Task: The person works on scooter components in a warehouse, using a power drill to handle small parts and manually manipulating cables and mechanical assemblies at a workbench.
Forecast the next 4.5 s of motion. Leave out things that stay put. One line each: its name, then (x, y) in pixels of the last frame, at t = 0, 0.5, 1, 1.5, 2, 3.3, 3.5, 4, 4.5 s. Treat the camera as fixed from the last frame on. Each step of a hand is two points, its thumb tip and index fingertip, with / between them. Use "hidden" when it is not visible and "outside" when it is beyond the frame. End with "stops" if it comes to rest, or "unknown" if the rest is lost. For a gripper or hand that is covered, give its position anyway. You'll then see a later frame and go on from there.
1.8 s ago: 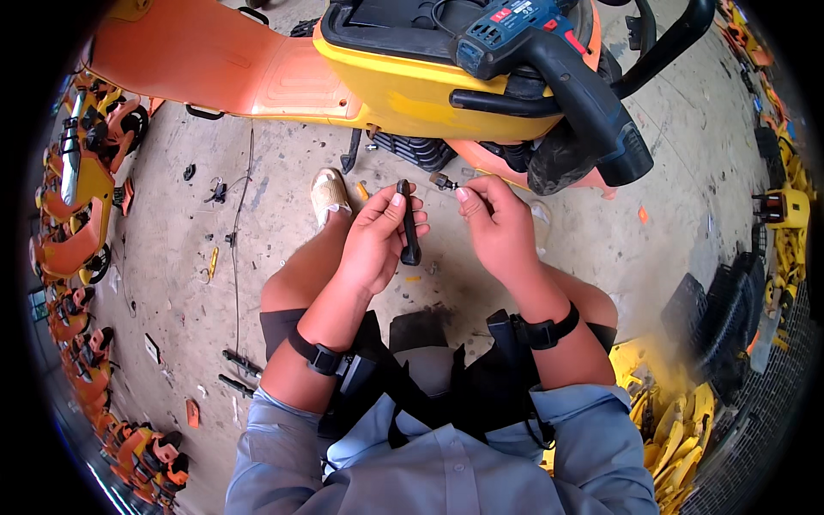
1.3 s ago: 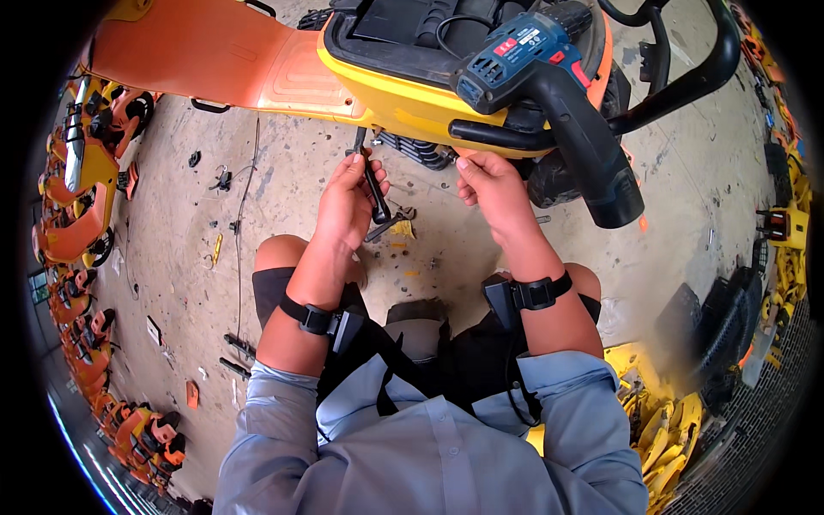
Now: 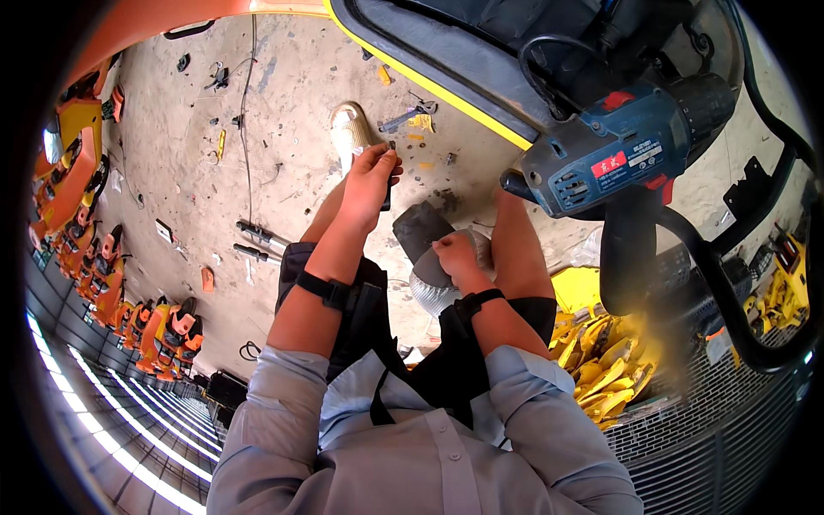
black ring wrench: (388, 180) (373, 182) (357, 185) (360, 188) (303, 235) (742, 174) hidden hidden hidden
small metal socket bit: (433, 239) (427, 236) (422, 234) (422, 235) (487, 243) hidden hidden hidden hidden
makeshift stool with silver padded seat: (442, 261) (418, 257) (391, 261) (394, 266) (406, 314) hidden hidden hidden hidden
left hand: (390, 154)/(393, 149) (379, 160)/(380, 155) (363, 156)/(369, 152) (366, 160)/(371, 156) (315, 217)/(331, 221) (749, 179)/(739, 187) (720, 139)/(712, 136) unknown
right hand: (432, 245)/(437, 247) (428, 226)/(424, 232) (421, 239)/(424, 241) (424, 238)/(424, 243) (508, 249)/(509, 256) (590, 391)/(586, 393) (657, 376)/(654, 379) (722, 342)/(719, 344) (792, 276)/(790, 277)

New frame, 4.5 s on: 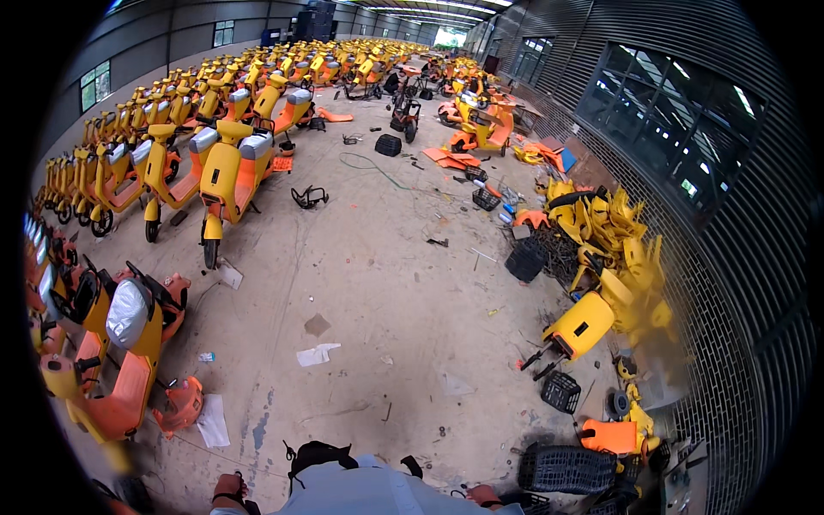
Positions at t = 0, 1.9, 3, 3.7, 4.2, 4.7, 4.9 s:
black ring wrench: (239, 484) (376, 157) (390, 127) (394, 110) (409, 99) (421, 92) (417, 93)
small metal socket bit: hidden hidden (467, 156) (455, 105) stops
left hand: (236, 481)/(237, 485) (379, 156)/(377, 158) (392, 128)/(392, 129) (395, 111)/(395, 111) (404, 101)/(404, 102) (422, 91)/(421, 93) (417, 92)/(416, 93)
right hand: (463, 487)/(462, 493) (476, 231)/(476, 234) (469, 157)/(468, 156) (454, 105)/(454, 106) stops

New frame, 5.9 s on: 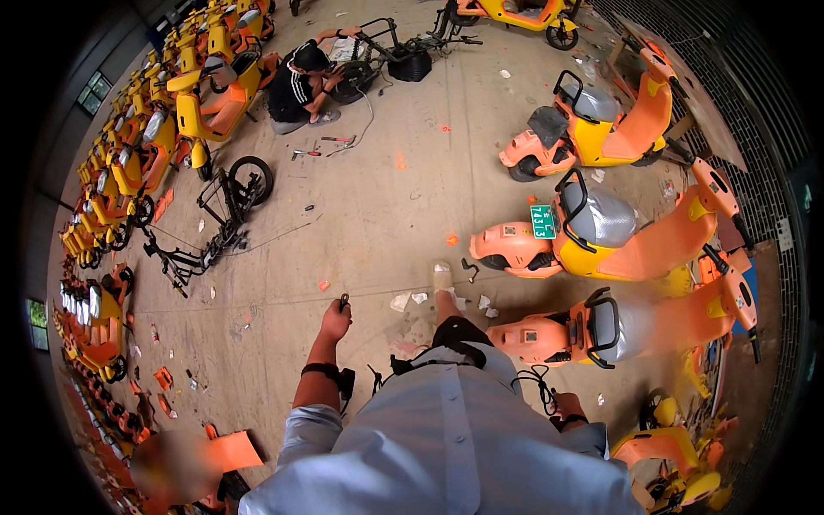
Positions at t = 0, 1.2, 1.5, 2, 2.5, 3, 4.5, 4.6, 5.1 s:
black ring wrench: (344, 305) (368, 127) (405, 89) (375, 87) (397, 69) (392, 52) (513, 11) (517, 8) (526, 9)
small metal socket bit: hidden hidden hidden (522, 85) hidden hidden hidden hidden (604, 51)
left hand: (346, 308)/(345, 313) (366, 128)/(365, 131) (405, 90)/(401, 94) (382, 87)/(380, 91) (400, 70)/(401, 73) (395, 52)/(394, 55) (512, 10)/(510, 12) (517, 8)/(515, 9) (528, 10)/(526, 11)
right hand: (553, 394)/(552, 398) (539, 202)/(536, 203) (537, 167)/(535, 169) (526, 85)/(525, 90) (531, 92)/(531, 96) (528, 87)/(529, 92) (572, 56)/(570, 57) (573, 56)/(570, 57) (604, 51)/(604, 53)

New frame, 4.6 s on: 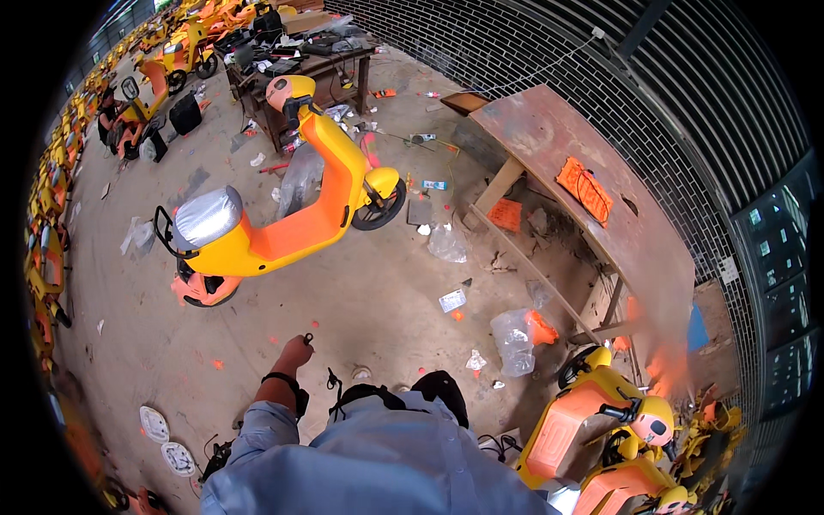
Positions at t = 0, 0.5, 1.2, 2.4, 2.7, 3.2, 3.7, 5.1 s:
black ring wrench: (308, 341) (323, 321) (369, 186) (350, 74) (351, 67) (345, 67) (341, 68) (334, 59)
small metal socket bit: hidden (515, 294) (470, 133) (448, 95) (447, 87) hidden hidden (416, 62)
left hand: (310, 350)/(306, 348) (329, 321)/(326, 327) (372, 183)/(371, 190) (356, 73)/(354, 77) (356, 65)/(354, 70) (350, 66)/(347, 70) (345, 66)/(341, 71) (337, 57)/(334, 62)
right hand: (499, 445)/(494, 447) (517, 301)/(517, 304) (474, 134)/(471, 137) (449, 96)/(448, 98) (448, 88)/(447, 89) (456, 100)/(455, 101) (433, 92)/(432, 95) (418, 61)/(418, 63)

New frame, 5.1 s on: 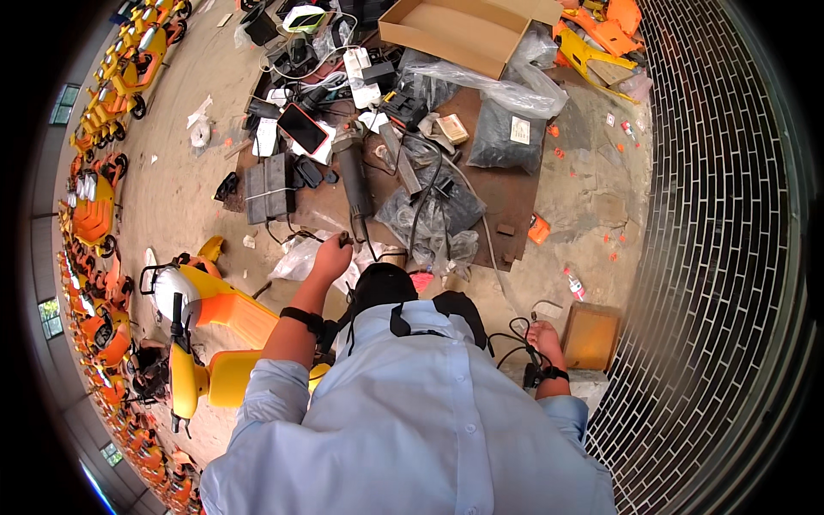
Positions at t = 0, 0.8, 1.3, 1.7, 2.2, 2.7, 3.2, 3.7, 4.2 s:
black ring wrench: (342, 242) (327, 184) (344, 132) (362, 89) (387, 36) (411, 46) (392, 56) hidden hidden
smartphone in orange case: (303, 129) (303, 129) (297, 125) (298, 120) (363, 13) (386, 27) (383, 19) stops
left hand: (348, 246)/(346, 241) (335, 182)/(327, 183) (326, 127)/(306, 144) (318, 106)/(318, 119) (382, 0)/(384, 12) (393, 26)/(398, 26) (395, 37)/(395, 45) (296, 149)/(294, 162) (310, 148)/(298, 147)
right hand: (534, 324)/(530, 324) (505, 363)/(502, 363) (503, 376)/(496, 378) (495, 360)/(489, 362) (482, 356)/(477, 356) (476, 351)/(473, 351) (476, 351)/(472, 350) (485, 365)/(483, 363) (512, 365)/(511, 364)

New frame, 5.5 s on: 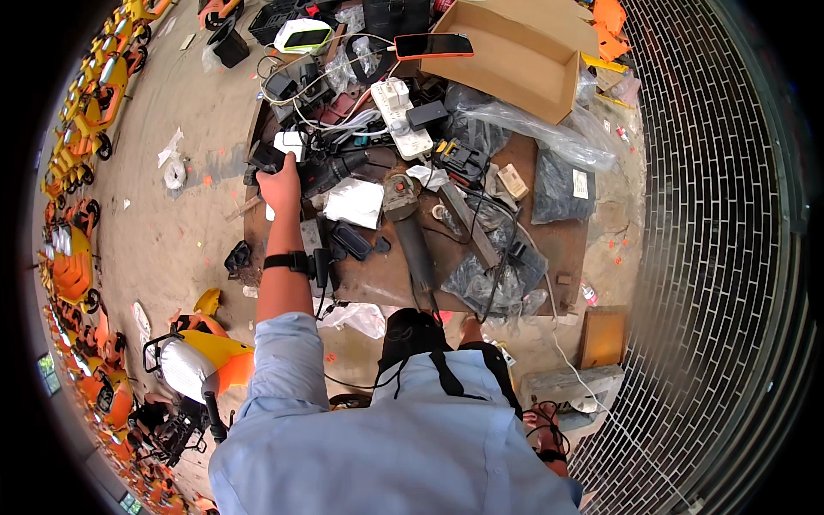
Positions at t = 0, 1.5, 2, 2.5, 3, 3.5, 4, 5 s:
black ring wrench: hidden hidden (440, 465) (393, 447) (324, 489) (321, 513) (322, 475) (268, 405)
small metal socket bit: hidden hidden hidden hidden hidden (312, 488) (326, 470) (276, 389)
left hand: (293, 154)/(273, 168) (336, 341)/(337, 332) (444, 463)/(445, 463) (400, 448)/(394, 444) (328, 490)/(327, 485) outside/(307, 502) (335, 474)/(325, 464) (273, 398)/(273, 393)
right hand: (539, 413)/(539, 411) (554, 300)/(554, 304) (516, 292)/(518, 295) (503, 297)/(504, 299) (462, 321)/(463, 316) (320, 493)/(324, 487) (331, 475)/(336, 467) (365, 201)/(377, 187)

